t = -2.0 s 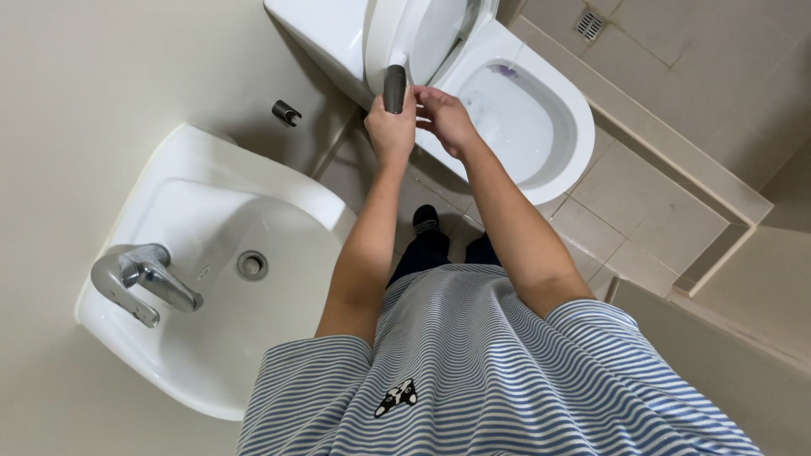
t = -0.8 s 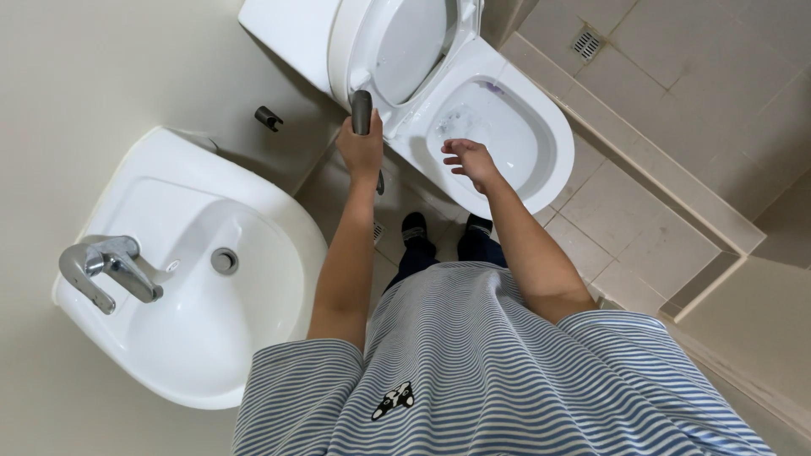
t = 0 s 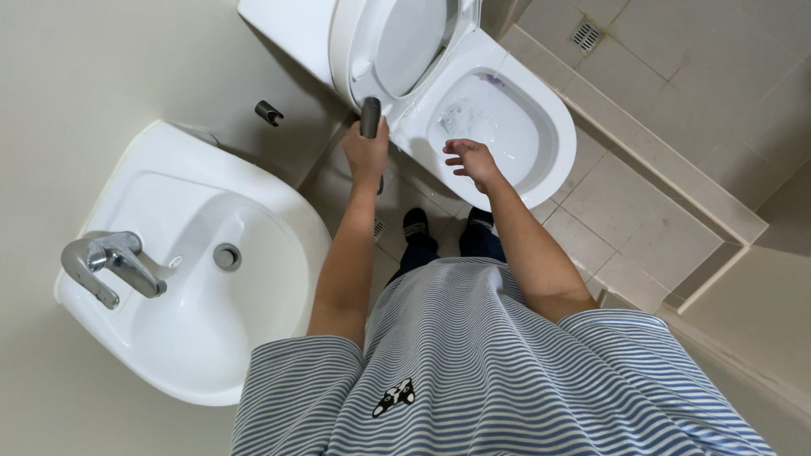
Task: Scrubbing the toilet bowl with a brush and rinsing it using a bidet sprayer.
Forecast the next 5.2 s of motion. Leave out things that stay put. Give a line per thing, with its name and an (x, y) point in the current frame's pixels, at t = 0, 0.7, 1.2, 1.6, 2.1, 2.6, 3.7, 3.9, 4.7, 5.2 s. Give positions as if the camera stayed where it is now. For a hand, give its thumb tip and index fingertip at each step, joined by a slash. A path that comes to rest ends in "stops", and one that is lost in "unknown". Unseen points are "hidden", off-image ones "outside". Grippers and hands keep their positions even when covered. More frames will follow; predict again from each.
dark grey bidet sprayer: (369, 128) (374, 69) (398, 43) (400, 44) (430, 32) (412, 69) (352, 70) (346, 75) (338, 78) (421, 131)
white toilet seat: (405, 41) (405, 41) (405, 41) (405, 41) (405, 41) (405, 41) (405, 41) (405, 41) (408, 0) (472, 82)
left hand: (384, 118)/(375, 128) (391, 56)/(380, 69) (418, 30)/(405, 44) (418, 30)/(406, 45) (450, 20)/(433, 36) (431, 58)/(417, 72) (368, 54)/(359, 68) (362, 57)/(353, 73) (354, 65)/(348, 75) (440, 132)/(428, 139)
right hand: (456, 143)/(445, 145) (469, 141)/(457, 142) (477, 141)/(465, 142) (479, 134)/(467, 136) (486, 135)/(474, 138) (491, 142)/(481, 144) (433, 120)/(424, 122) (400, 85)/(391, 79) (368, 37)/(384, 27) (471, 118)/(482, 113)

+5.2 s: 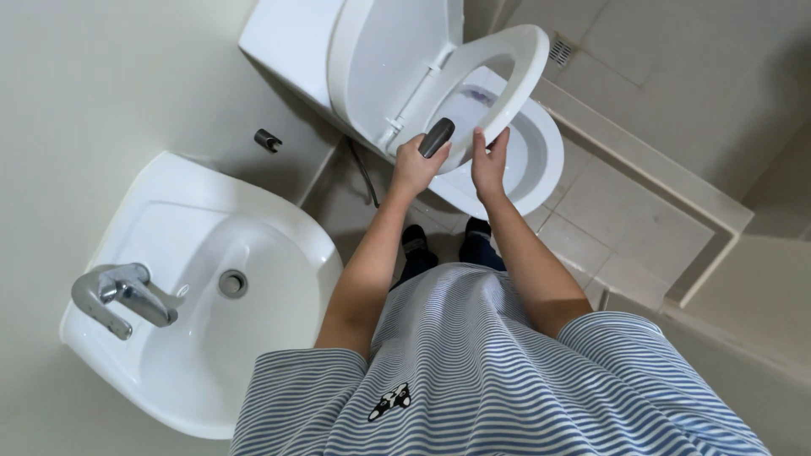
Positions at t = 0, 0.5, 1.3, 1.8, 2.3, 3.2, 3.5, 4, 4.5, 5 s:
dark grey bidet sprayer: (431, 146) (479, 170) (471, 167) (496, 161) (517, 183) (500, 174) (472, 151) (461, 139) (461, 137) (463, 118)
white toilet seat: (475, 95) (513, 117) (482, 107) stops
left hand: (450, 145)/(437, 153) (497, 172)/(483, 177) (492, 162)/(475, 173) (501, 172)/(488, 165) (485, 205)/(476, 195) (474, 192)/(467, 189) (456, 165)/(459, 159) (449, 145)/(457, 145) (448, 142)/(458, 147) (442, 141)/(450, 143)
right hand: (478, 130)/(488, 124) (545, 171)/(575, 154) (488, 185)/(487, 176) (504, 148)/(493, 153) (504, 179)/(524, 170) (492, 169)/(491, 180) (460, 150)/(460, 159) (449, 136)/(449, 148) (449, 133)/(448, 147) (451, 112)/(453, 130)

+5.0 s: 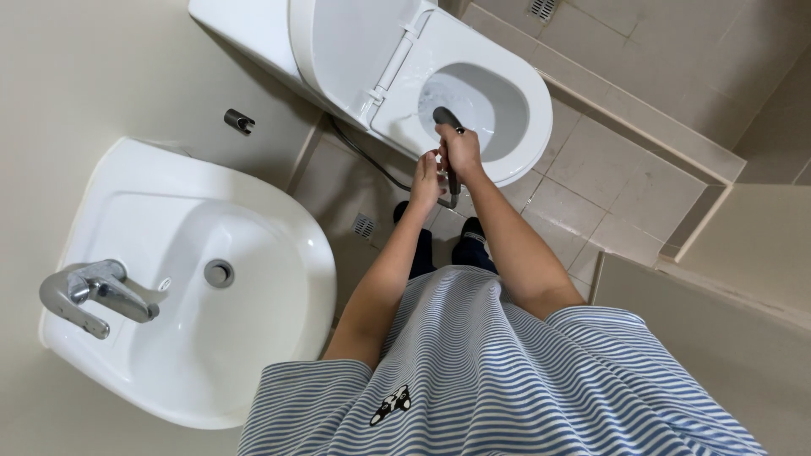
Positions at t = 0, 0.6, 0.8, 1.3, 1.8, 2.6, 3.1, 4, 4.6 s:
dark grey bidet sprayer: (452, 130) (444, 111) (447, 119) (491, 73) (567, 84) (577, 163) (543, 191) (483, 214) (482, 215)
left hand: (431, 153)/(440, 152) (410, 160)/(417, 158) (409, 161)/(417, 158) (420, 158)/(427, 157) (439, 161)/(446, 160) (452, 173)/(459, 172) (442, 180)/(448, 179) (407, 200)/(415, 196) (406, 205)/(414, 200)
right hand: (439, 126)/(443, 144) (429, 104)/(437, 121) (432, 109)/(440, 125) (480, 54)/(482, 75) (566, 58)/(563, 79) (580, 140)/(576, 155) (538, 171)/(539, 188) (468, 202)/(476, 217) (466, 202)/(474, 217)

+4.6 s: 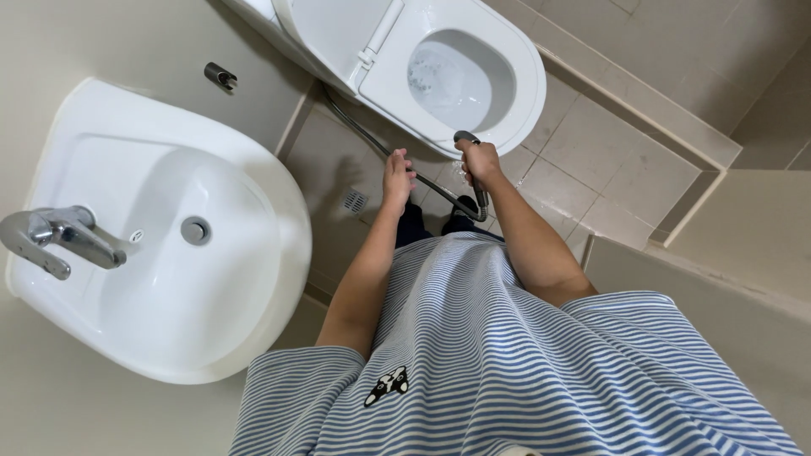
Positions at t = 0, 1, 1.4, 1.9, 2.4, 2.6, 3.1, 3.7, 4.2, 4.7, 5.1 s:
dark grey bidet sprayer: (473, 156) (451, 124) (511, 151) (539, 165) (474, 157) (478, 154) (560, 135) (565, 67) (483, 36) outside (554, 76)
left hand: (398, 151)/(405, 150) (396, 155)/(404, 153) (409, 155)/(417, 154) (421, 158)/(428, 157) (413, 159)/(421, 158) (410, 159)/(418, 158) (423, 153)/(430, 154) (412, 144)/(419, 141) (382, 142)/(391, 138) (377, 136)/(385, 134) (389, 131)/(397, 130)
right hand: (457, 143)/(465, 158) (432, 110)/(443, 127) (496, 132)/(502, 147) (531, 144)/(534, 161) (459, 140)/(469, 158) (464, 139)/(471, 155) (554, 110)/(555, 126) (559, 39)/(560, 57) (464, 12)/(474, 31) outside (553, 47)/(550, 65)

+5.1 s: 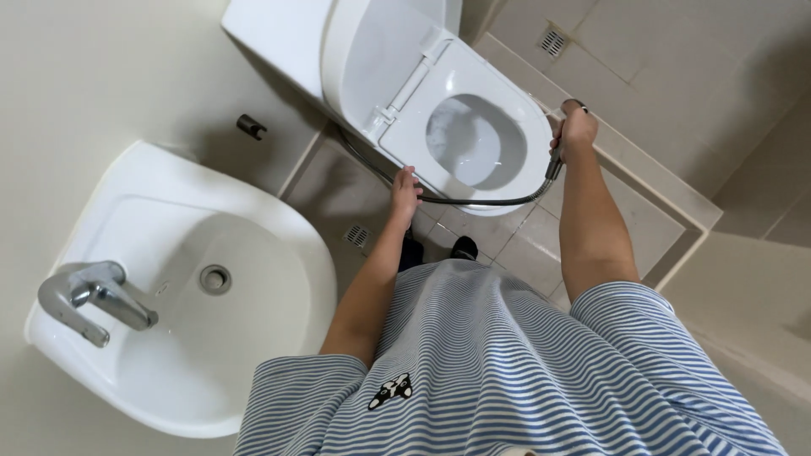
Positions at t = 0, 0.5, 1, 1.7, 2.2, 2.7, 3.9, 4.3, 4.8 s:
dark grey bidet sprayer: (566, 129) (560, 176) (510, 188) (416, 153) (430, 161) (512, 190) (443, 159) (418, 113) (401, 105)
left hand: (407, 169)/(414, 168) (418, 171)/(427, 173) (410, 175)/(418, 175) (368, 183)/(378, 181) (379, 174)/(388, 173) (423, 170)/(430, 170) (408, 164)/(406, 156) (382, 140)/(380, 131) (363, 106)/(360, 94)
right hand: (565, 103)/(562, 119) (560, 153)/(557, 166) (500, 166)/(505, 180) (398, 140)/(409, 153) (411, 147)/(422, 159) (500, 170)/(504, 181) (423, 148)/(434, 163) (396, 96)/(411, 116) (377, 89)/(392, 108)

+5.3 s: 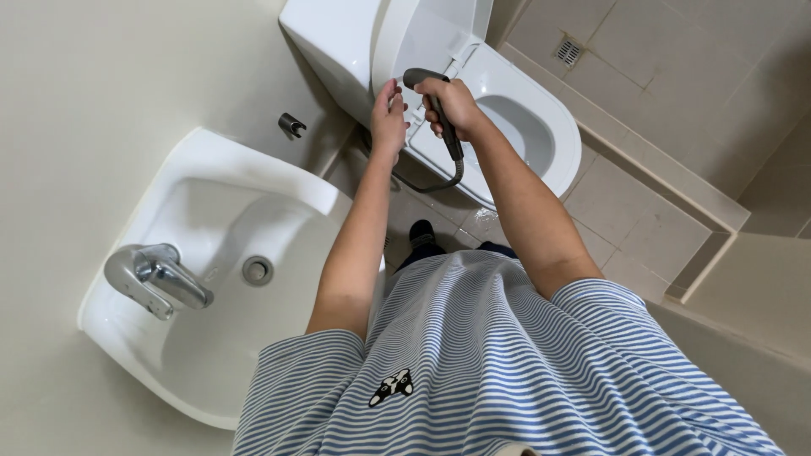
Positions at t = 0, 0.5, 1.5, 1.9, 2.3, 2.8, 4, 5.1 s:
dark grey bidet sprayer: (438, 104) (429, 95) (424, 94) (429, 98) (441, 73) (460, 63) (429, 86) (481, 27)
left hand: (400, 96)/(395, 80) (393, 94)/(386, 74) (396, 111)/(380, 84) (399, 106)/(385, 79) (401, 110)/(384, 81) (400, 117)/(386, 90) (404, 112)/(390, 86) (405, 109)/(390, 88)
right hand: (419, 86)/(430, 106) (411, 79)/(422, 97) (405, 80)/(417, 96) (409, 82)/(422, 98) (420, 55)/(431, 75) (440, 43)/(451, 62) (412, 70)/(422, 86) outside/(478, 19)

